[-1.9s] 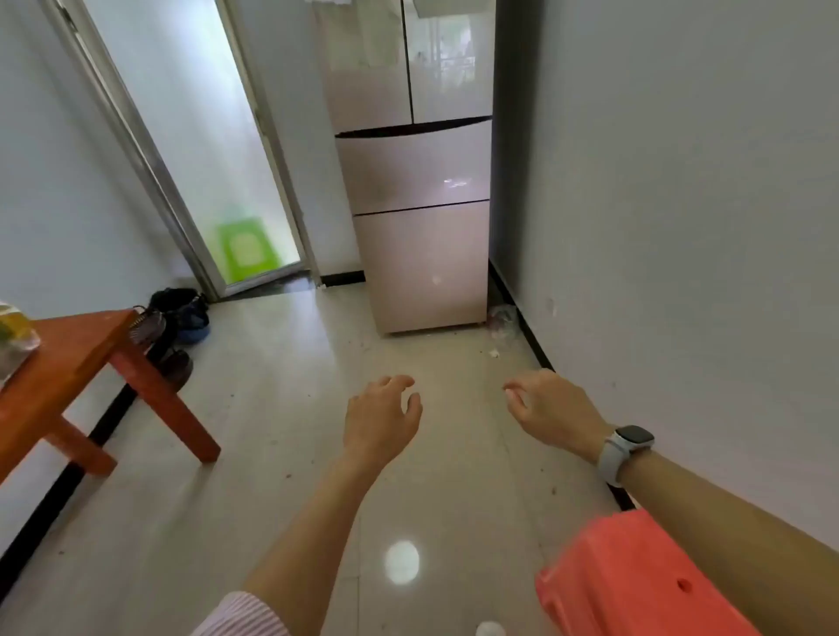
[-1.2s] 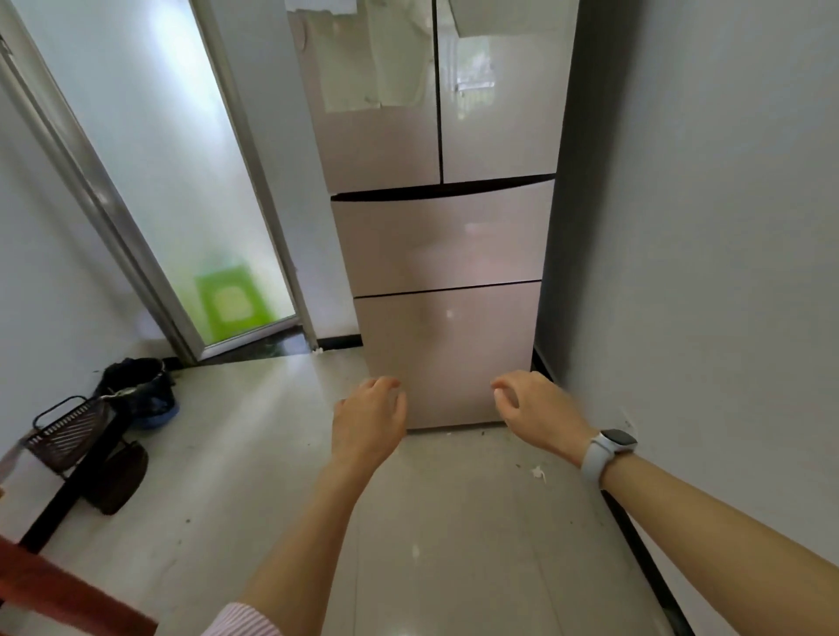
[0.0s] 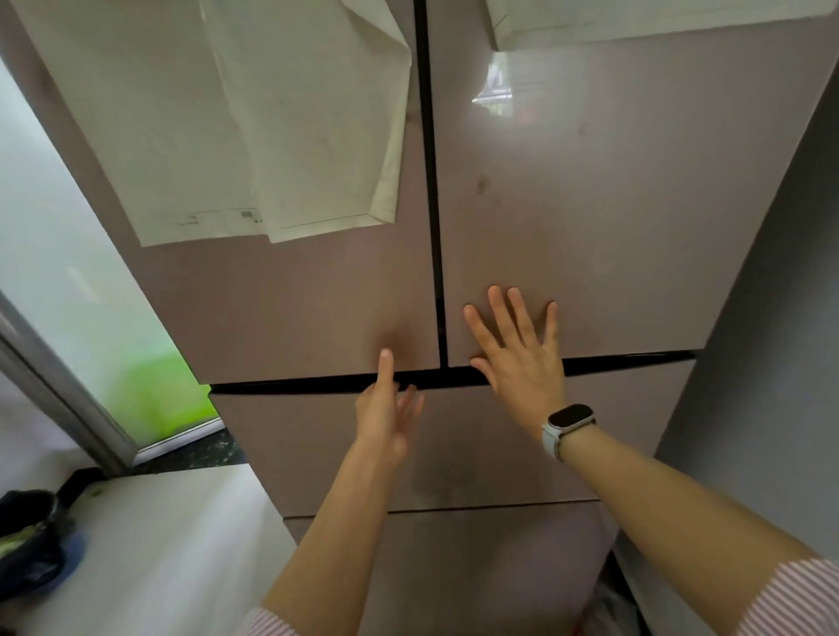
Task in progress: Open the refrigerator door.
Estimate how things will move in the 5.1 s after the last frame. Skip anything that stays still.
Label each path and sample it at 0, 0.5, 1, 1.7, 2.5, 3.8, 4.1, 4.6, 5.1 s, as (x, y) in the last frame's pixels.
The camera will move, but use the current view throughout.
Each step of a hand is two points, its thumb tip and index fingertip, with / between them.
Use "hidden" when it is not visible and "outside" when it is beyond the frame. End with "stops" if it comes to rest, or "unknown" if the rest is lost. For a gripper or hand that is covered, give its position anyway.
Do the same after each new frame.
left upper refrigerator door: (256, 170) (234, 160) (229, 185) (29, 312) hidden hidden hidden hidden hidden
right upper refrigerator door: (603, 164) (603, 164) (603, 164) (603, 164) (603, 164) (637, 11) (673, 14) outside outside
left hand: (395, 354)/(394, 372) (380, 336)/(394, 351) (367, 366)/(388, 381) (239, 511)/(243, 486) outside (337, 303)/(327, 252) (394, 306)/(378, 245) (838, 442)/outside outside
right hand: (475, 359)/(473, 293) (474, 356)/(466, 293) (483, 351)/(469, 294) (336, 506)/(361, 410) (111, 603)/(46, 510) (458, 300)/(459, 270) (471, 330)/(466, 300) outside outside

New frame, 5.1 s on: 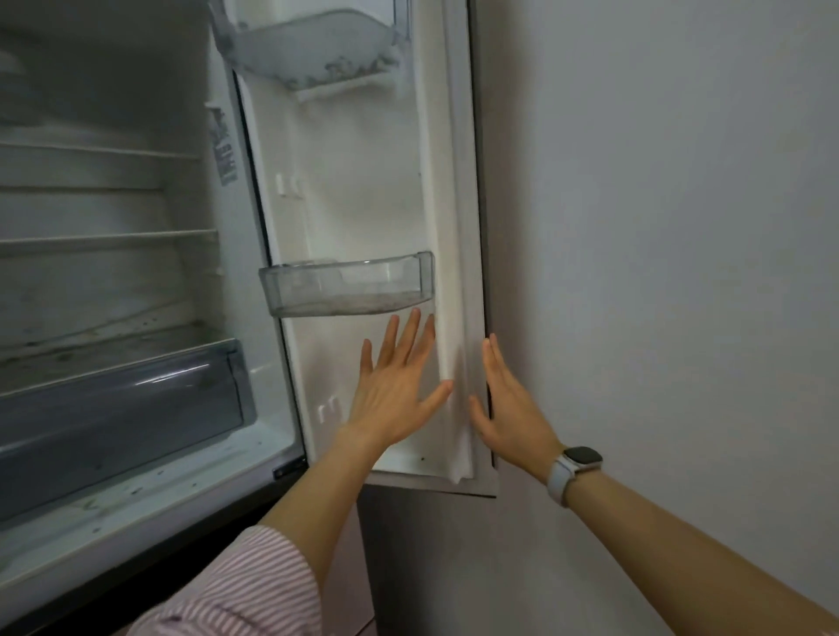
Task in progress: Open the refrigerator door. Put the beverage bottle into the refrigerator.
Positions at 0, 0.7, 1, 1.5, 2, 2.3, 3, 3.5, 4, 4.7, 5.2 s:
right upper refrigerator door: (374, 223) (396, 313) hidden hidden hidden hidden hidden hidden hidden hidden hidden
left hand: (451, 378)/(425, 316) (271, 606)/(256, 555) unknown
right hand: (466, 393)/(487, 333) (358, 570)/(348, 524) outside unknown

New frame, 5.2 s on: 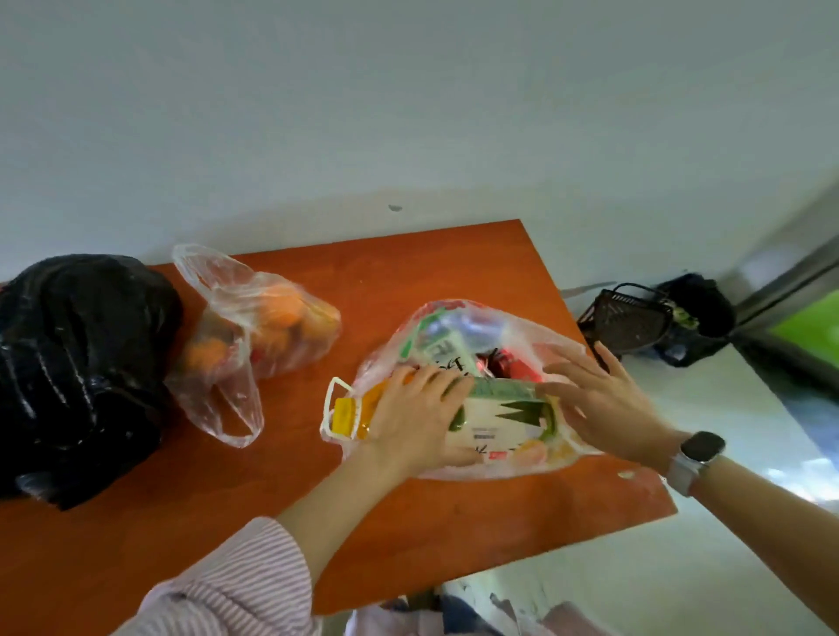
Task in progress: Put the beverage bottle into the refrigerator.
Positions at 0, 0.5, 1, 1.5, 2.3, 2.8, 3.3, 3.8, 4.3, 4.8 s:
large orange juice bottle: (459, 420) (465, 423) (466, 423) (463, 423) (463, 422) (449, 402) (688, 393) hidden hidden hidden
clear plastic grocery bag with drinks: (465, 387) (491, 385) (492, 379) (484, 394) (484, 394) (484, 394) (484, 394) (484, 394) hidden hidden
left hand: (487, 452)/(472, 370) (506, 470)/(502, 372) (514, 453)/(480, 382) (514, 448)/(475, 385) (470, 440)/(435, 387) (429, 377)/(406, 314) (802, 468)/(675, 267) unknown
right hand: (564, 414)/(538, 392) (571, 428)/(562, 393) (566, 437)/(553, 402) (546, 463)/(574, 409) (467, 475)/(468, 367) (444, 442)/(475, 347) (695, 504)/(769, 338) unknown

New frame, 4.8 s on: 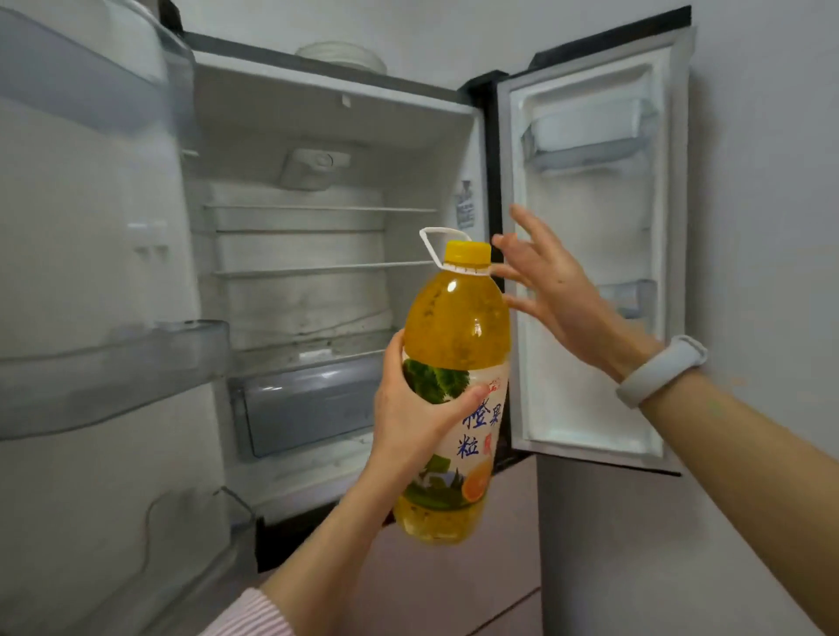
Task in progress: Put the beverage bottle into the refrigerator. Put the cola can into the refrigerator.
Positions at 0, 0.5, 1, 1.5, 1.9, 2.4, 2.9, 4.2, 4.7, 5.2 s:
large orange juice bottle: (452, 393) (435, 245) (432, 211) (424, 225) (413, 240) (395, 244) (393, 247) hidden hidden hidden
left hand: (492, 385)/(419, 320) (459, 271)/(422, 205) (441, 239)/(416, 179) (424, 253)/(411, 196) (404, 245)/(406, 224) (396, 255)/(379, 272) (385, 264)/(377, 264) outside unknown
right hand: (501, 239)/(503, 202) (462, 178)/(462, 143) (453, 172)/(464, 136) (440, 206)/(447, 175) (421, 236)/(433, 207) (401, 251)/(407, 223) (402, 257)/(412, 234) outside unknown

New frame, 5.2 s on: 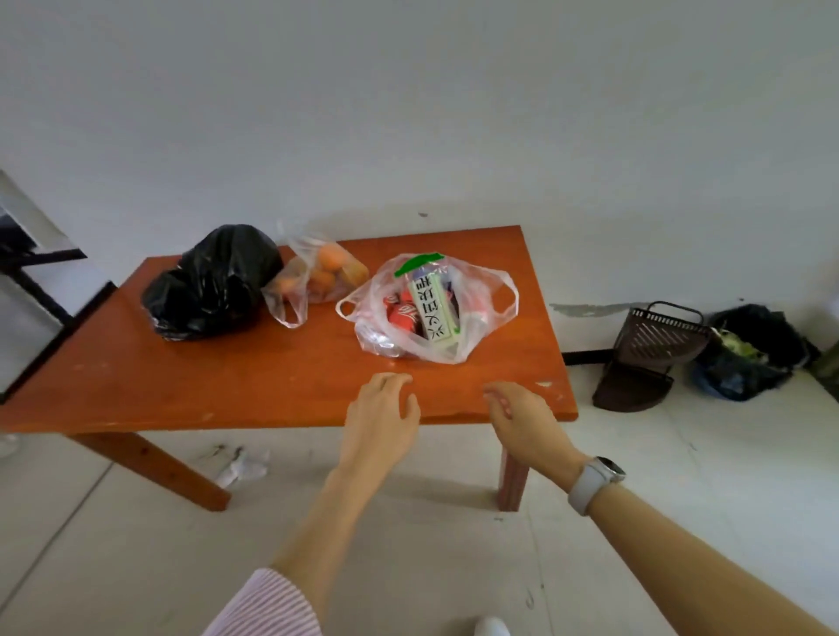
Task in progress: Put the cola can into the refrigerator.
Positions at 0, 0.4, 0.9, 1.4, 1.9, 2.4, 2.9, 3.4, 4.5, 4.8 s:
red cola can: hidden (383, 309) (383, 309) (374, 304) (379, 304) (373, 309) (359, 311) (353, 294) hidden hidden
red cola can: (402, 319) (402, 319) (402, 319) (402, 319) (402, 319) (393, 318) (375, 318) (385, 303) hidden hidden
left hand: (410, 390)/(408, 371) (386, 300)/(396, 288) (361, 335)/(361, 346) (370, 295)/(366, 297) (384, 288)/(383, 282) (388, 298)/(378, 283) (369, 319)/(362, 281) (365, 291)/(356, 273) unknown
right hand: (490, 394)/(480, 386) (429, 317)/(421, 314) (396, 370)/(382, 347) (401, 304)/(402, 295) (419, 303)/(418, 288) (393, 313)/(417, 309) (371, 327)/(384, 312) (375, 312)/(400, 289) unknown

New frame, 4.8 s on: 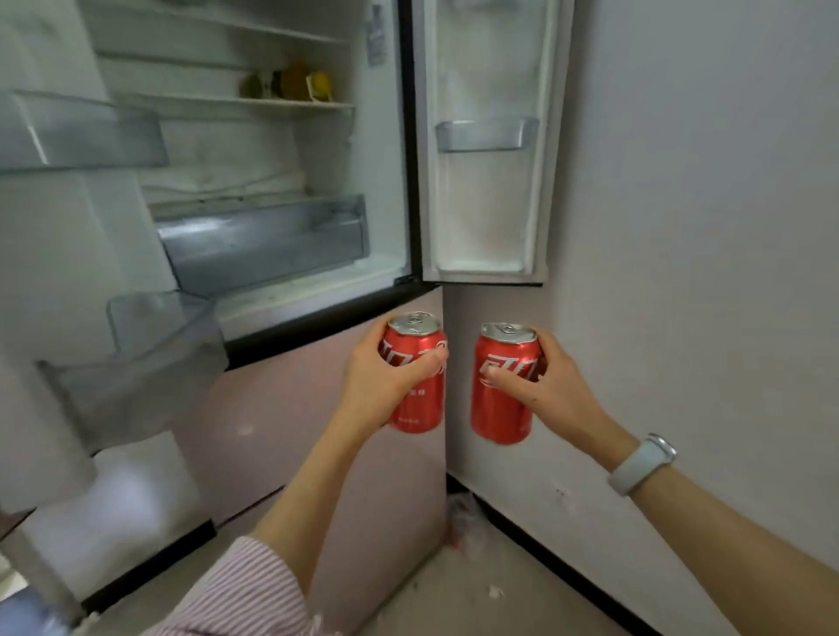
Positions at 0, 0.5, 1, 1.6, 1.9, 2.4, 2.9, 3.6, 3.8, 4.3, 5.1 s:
red cola can: (414, 372) (443, 84) (473, 95) (473, 113) (472, 109) (467, 104) hidden hidden hidden hidden hidden
red cola can: (505, 383) (508, 100) (509, 92) (506, 108) (510, 106) (502, 98) hidden hidden hidden hidden hidden
left hand: (444, 355)/(413, 315) (457, 58)/(443, 39) (489, 71)/(472, 64) (489, 94)/(467, 65) (479, 88)/(467, 58) (428, 153)/(424, 137) (346, 427)/(327, 411) unknown
right hand: (482, 373)/(502, 330) (496, 82)/(519, 56) (492, 78)/(512, 58) (490, 95)/(511, 61) (500, 91)/(516, 58) (478, 146)/(474, 132) (399, 404)/(391, 401) unknown

